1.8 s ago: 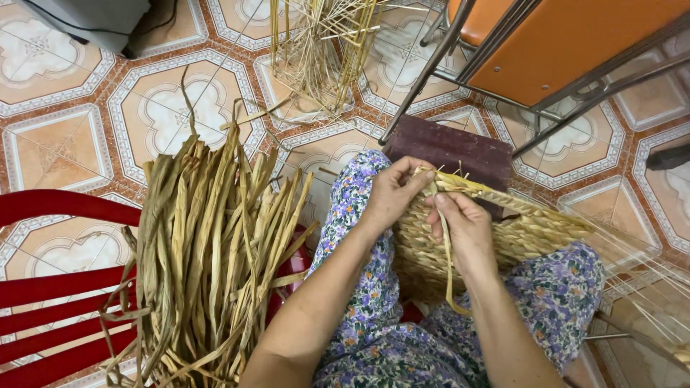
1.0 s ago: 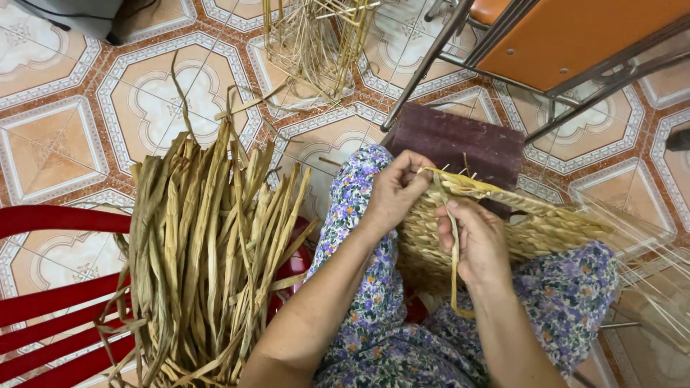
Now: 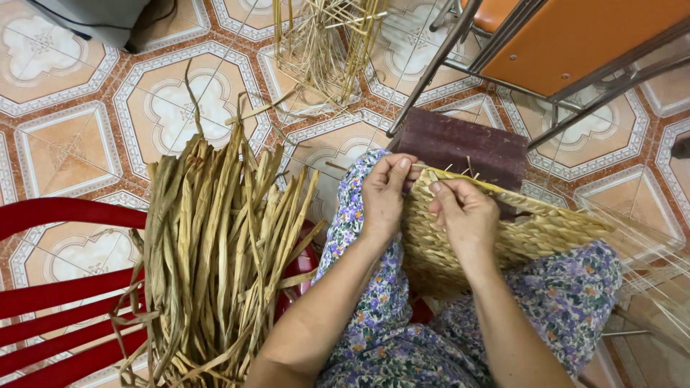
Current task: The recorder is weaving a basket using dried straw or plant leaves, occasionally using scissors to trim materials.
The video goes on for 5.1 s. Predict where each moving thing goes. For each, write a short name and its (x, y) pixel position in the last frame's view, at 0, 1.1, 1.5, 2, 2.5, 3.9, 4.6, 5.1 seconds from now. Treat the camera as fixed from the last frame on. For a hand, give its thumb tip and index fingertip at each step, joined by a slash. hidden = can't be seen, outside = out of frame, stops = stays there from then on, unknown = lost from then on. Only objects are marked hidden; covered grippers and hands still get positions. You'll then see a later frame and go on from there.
woven straw basket: (502, 237) (477, 239) (483, 242) (477, 241) (479, 241) (497, 249) (482, 247) (482, 243)
single dried straw strand: (428, 180) (521, 80) (503, 80) (465, 131) (456, 132) (404, 239) (528, 143) (506, 102)
left hand: (405, 161)/(414, 160) (430, 177)/(428, 174) (429, 175)/(426, 177) (437, 186)/(426, 175) (435, 182)/(422, 170) (432, 176)/(425, 183) (445, 185)/(440, 176) (441, 174)/(439, 178)
right hand: (436, 186)/(432, 189) (511, 89)/(496, 92) (538, 47)/(527, 28) (457, 146)/(448, 144) (444, 151)/(437, 151) (419, 220)/(418, 201) (494, 156)/(496, 144) (533, 83)/(535, 75)

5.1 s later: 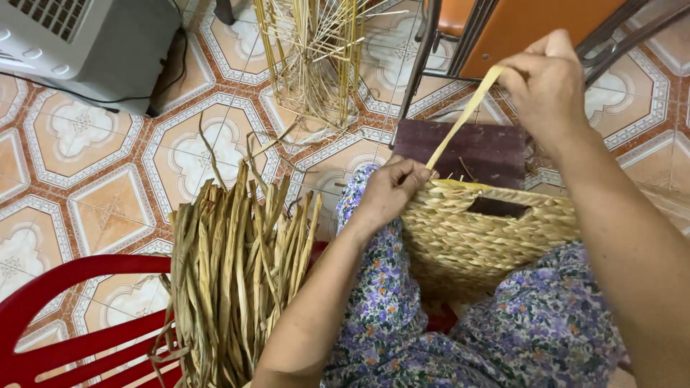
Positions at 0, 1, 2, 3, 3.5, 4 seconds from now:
single dried straw strand: (480, 95) (442, 138) (412, 248) (475, 93) (462, 120) (447, 131)
left hand: (427, 174)/(429, 179) (432, 190)/(420, 180) (424, 172)/(419, 187) (433, 184)/(425, 188) (428, 173)/(421, 186) (433, 194)/(421, 182)
right hand: (502, 71)/(502, 63) (444, 139)/(438, 149) (442, 272)/(426, 266) (466, 108)/(492, 64) (474, 109)/(468, 122) (452, 132)/(443, 139)

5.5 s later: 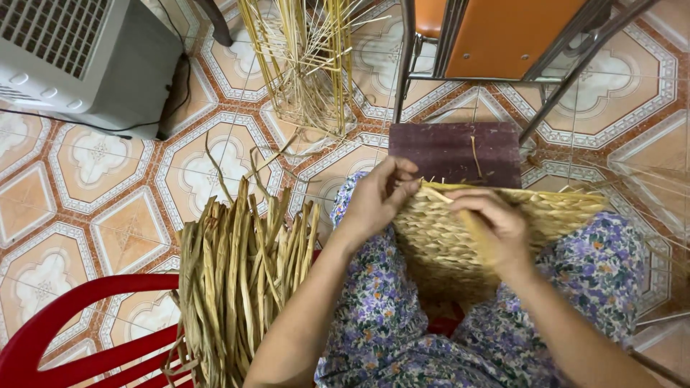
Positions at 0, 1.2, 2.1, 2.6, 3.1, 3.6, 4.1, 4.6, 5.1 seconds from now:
woven straw basket: (466, 237) (475, 238) (476, 239) (479, 233) (475, 235) stops
single dried straw strand: (466, 216) (448, 132) (438, 160) (438, 218) (496, 201) (448, 114) (447, 135) (438, 148) (438, 160)
left hand: (416, 185)/(414, 176) (436, 192)/(429, 184) (425, 181)/(424, 183) (427, 176)/(415, 191) (421, 188)/(418, 182) (430, 184)/(423, 193) (430, 192)/(421, 182) (431, 196)/(419, 181) (428, 180)/(426, 183)
right hand: (453, 219)/(451, 212) (452, 126)/(443, 131) (462, 162)/(460, 151) (456, 241)/(451, 238) (483, 205)/(477, 199) (444, 136)/(446, 133) (457, 126)/(450, 124) (441, 137)/(432, 144) (458, 172)/(461, 161)

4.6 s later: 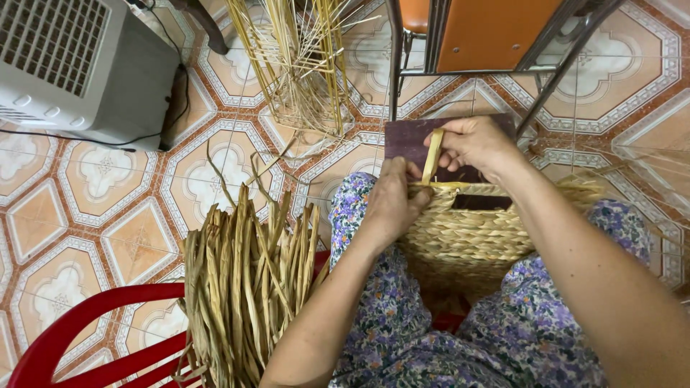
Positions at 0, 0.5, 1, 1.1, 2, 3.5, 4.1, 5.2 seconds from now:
single dried straw strand: (434, 147) (434, 158) (450, 203) (449, 207) (499, 210) (446, 147) (437, 159) (447, 164)
left hand: (428, 195)/(416, 180) (425, 178)/(424, 181) (428, 177)/(423, 186) (428, 178)/(422, 188) (421, 186)/(426, 181) (443, 195)/(433, 185) (440, 198)/(424, 184) (439, 201)/(425, 184)
right hand: (436, 135)/(429, 143) (455, 170)/(458, 158) (467, 229)/(463, 225) (476, 213)/(466, 198) (492, 212)/(486, 203) (456, 141)/(448, 145) (444, 156)/(437, 158) (442, 176)/(433, 170)

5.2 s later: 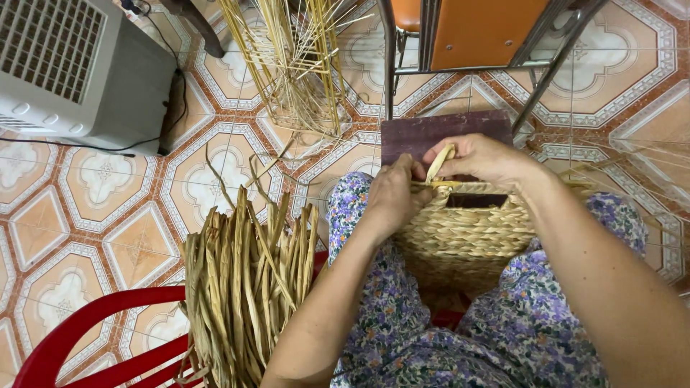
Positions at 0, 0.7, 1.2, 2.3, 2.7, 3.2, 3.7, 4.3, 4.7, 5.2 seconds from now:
woven straw basket: (466, 233) (459, 237) (462, 237) (464, 236) (467, 234) (467, 232) (465, 233) (451, 235) (465, 236) (465, 234)
single dried straw strand: (441, 157) (441, 157) (449, 200) (448, 162) (447, 159) (440, 160) (433, 165) (449, 186) (463, 203) (463, 180)
left hand: (433, 195)/(418, 179) (420, 175)/(420, 177) (421, 174)/(419, 177) (423, 188)/(427, 186) (435, 181)/(431, 176) (435, 193)/(422, 177) (436, 179)/(423, 174) (432, 172)/(419, 181) (430, 191)/(433, 180) (435, 201)/(440, 182)
right hand: (436, 170)/(427, 164) (438, 199)/(440, 183) (463, 227)/(458, 223) (451, 148)/(441, 142) (458, 150)/(454, 142) (448, 152)/(439, 149) (436, 171)/(429, 171) (433, 197)/(439, 190) (494, 215)/(489, 195) (472, 178)/(468, 172)

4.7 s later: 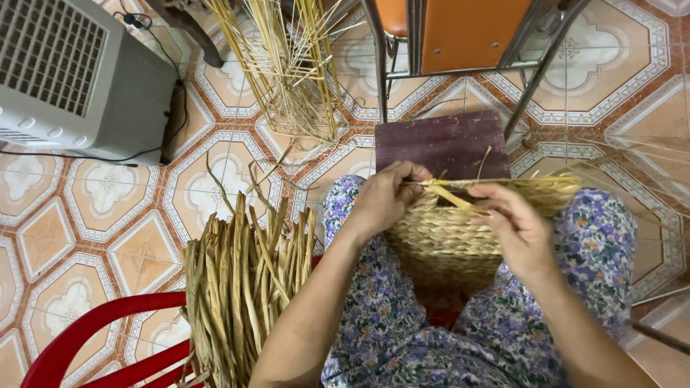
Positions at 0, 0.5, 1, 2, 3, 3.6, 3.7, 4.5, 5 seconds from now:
single dried straw strand: (455, 199) (454, 177) (442, 167) (443, 165) (434, 170) (437, 177) (438, 178) (450, 192) (445, 156)
left hand: (422, 188)/(424, 178) (428, 199)/(432, 179) (436, 173)/(433, 176) (429, 189)/(424, 178) (427, 189)/(412, 169) (435, 180)/(425, 183) (431, 175)/(423, 183) (424, 183)/(432, 177) (443, 169)/(432, 176)
right hand: (486, 210)/(479, 190) (463, 174)/(459, 168) (451, 162)/(443, 150) (450, 156)/(440, 153) (428, 167)/(423, 166) (447, 164)/(440, 154) (453, 177)/(454, 165) (475, 202)/(477, 197) (452, 165)/(434, 149)

